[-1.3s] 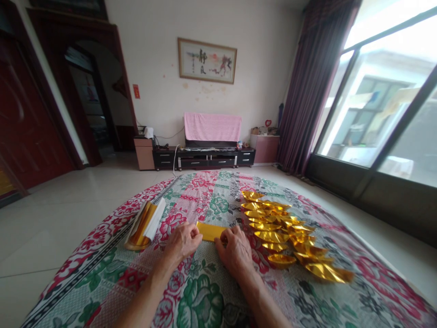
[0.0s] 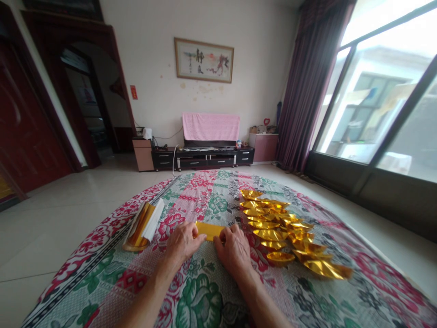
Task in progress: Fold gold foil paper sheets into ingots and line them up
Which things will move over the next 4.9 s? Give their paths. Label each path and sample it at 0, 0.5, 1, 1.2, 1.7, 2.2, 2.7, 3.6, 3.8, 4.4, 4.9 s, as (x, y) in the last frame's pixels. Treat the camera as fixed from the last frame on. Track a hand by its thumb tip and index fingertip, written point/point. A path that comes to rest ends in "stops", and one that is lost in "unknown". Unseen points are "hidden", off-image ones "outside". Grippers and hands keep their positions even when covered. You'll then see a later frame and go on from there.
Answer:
left hand: (202, 234)/(196, 236) (199, 234)/(195, 236) (190, 233)/(192, 233) (187, 232)/(191, 232) (204, 233)/(208, 234) (209, 236)/(206, 234) (200, 233)/(205, 233) (205, 235)/(204, 234) (205, 235)/(205, 234) (205, 236)/(205, 234) (195, 232)/(203, 230)
right hand: (219, 235)/(222, 240) (219, 236)/(222, 240) (219, 236)/(222, 240) (219, 236)/(222, 241) (220, 236)/(222, 239) (220, 236)/(222, 239) (220, 236)/(222, 239) (226, 235)/(223, 239) (227, 235)/(223, 240) (229, 235)/(223, 233) (225, 238)/(222, 238)

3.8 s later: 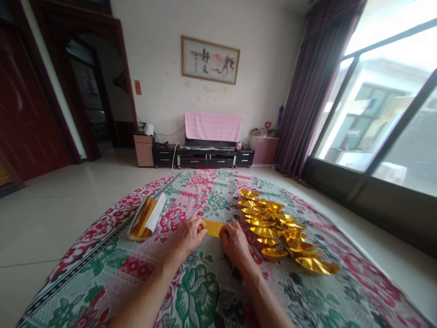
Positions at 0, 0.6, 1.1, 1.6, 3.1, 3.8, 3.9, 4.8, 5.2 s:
gold foil paper sheet: (213, 229) (214, 229) (211, 228) (208, 226) (207, 217) stops
left hand: (204, 230)/(204, 229) (204, 230)/(204, 228) (195, 227)/(202, 225) (190, 224)/(198, 218) (205, 218)/(205, 217) (206, 219)/(206, 218) stops
right hand: (226, 231)/(221, 235) (227, 230)/(222, 229) (224, 233)/(221, 234) (223, 235)/(221, 235) (223, 224)/(222, 220) (224, 224)/(223, 221) (223, 224)/(222, 222) (220, 227)/(217, 227) (216, 230)/(214, 226)

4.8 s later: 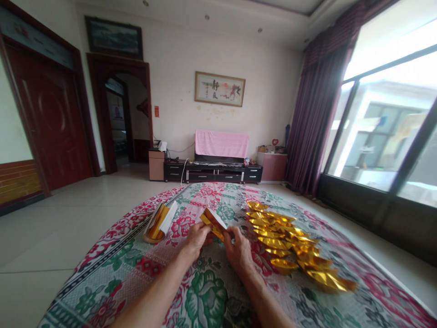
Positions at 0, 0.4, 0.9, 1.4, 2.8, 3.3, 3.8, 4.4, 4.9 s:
gold foil paper sheet: (215, 224) (216, 224) (224, 222) (220, 224) (220, 241) (222, 245) (224, 246) (219, 243) (217, 244)
left hand: (214, 225)/(214, 226) (216, 226)/(217, 226) (220, 231)/(223, 226) (221, 228)/(223, 226) (213, 238)/(215, 223) (216, 240)/(221, 241) unknown
right hand: (228, 234)/(225, 234) (225, 237)/(223, 232) (229, 237)/(224, 230) (224, 244)/(218, 231) (231, 238)/(230, 226) (233, 237)/(231, 225) (236, 235)/(230, 224) (223, 241)/(220, 237) (222, 245)/(219, 244)

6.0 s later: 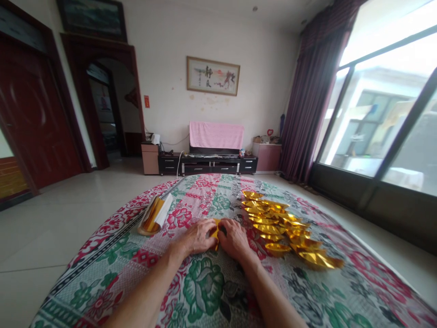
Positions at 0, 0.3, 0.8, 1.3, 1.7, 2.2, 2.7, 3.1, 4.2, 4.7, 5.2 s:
gold foil paper sheet: (216, 234) (216, 235) (214, 233) (214, 232) (215, 232) (209, 233) (214, 234) (213, 235) (213, 225) stops
left hand: (213, 238)/(219, 231) (216, 239)/(220, 232) (217, 243)/(221, 219) (218, 244)/(219, 218) (216, 246)/(219, 216) (201, 217)/(204, 214) (208, 233)/(213, 229) (206, 248)/(214, 225) (205, 234)/(209, 236) stops
right hand: (222, 232)/(218, 228) (220, 229)/(219, 227) (222, 220)/(222, 223) (224, 215)/(223, 219) (220, 225)/(223, 218) (220, 226)/(221, 223) (221, 224)/(220, 221) (220, 224)/(216, 225) (218, 232)/(213, 235) (216, 238)/(211, 237) (217, 239)/(213, 236)

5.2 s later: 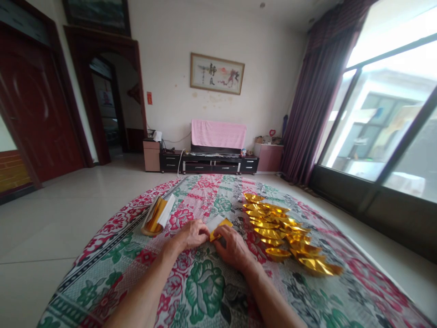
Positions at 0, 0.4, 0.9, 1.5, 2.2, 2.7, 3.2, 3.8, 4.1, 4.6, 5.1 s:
right hand: (218, 242)/(214, 239) (218, 242)/(214, 242) (218, 242)/(214, 244) (217, 234)/(216, 240) stops

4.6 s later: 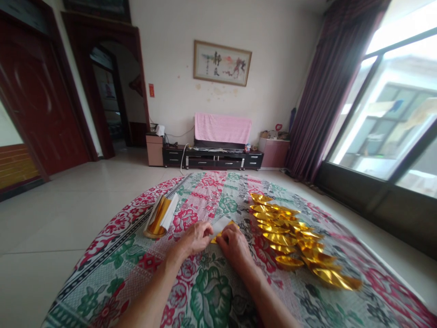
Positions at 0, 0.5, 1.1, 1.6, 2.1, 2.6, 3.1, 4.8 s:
gold foil paper sheet: (221, 228) (222, 228) (222, 228) (222, 229) (222, 230) (222, 232) (223, 232) (226, 235)
left hand: (208, 237)/(212, 236) (212, 238)/(212, 236) (212, 239)/(215, 240) (212, 239)/(214, 239) (212, 239)/(215, 239) (212, 239)/(215, 240) (218, 241)/(217, 240) unknown
right hand: (221, 236)/(222, 243) (221, 236)/(222, 243) (222, 237)/(224, 240) (224, 236)/(226, 240) (218, 237)/(227, 240) (232, 237)/(226, 236) (228, 234)/(229, 235) (239, 254)/(226, 238)

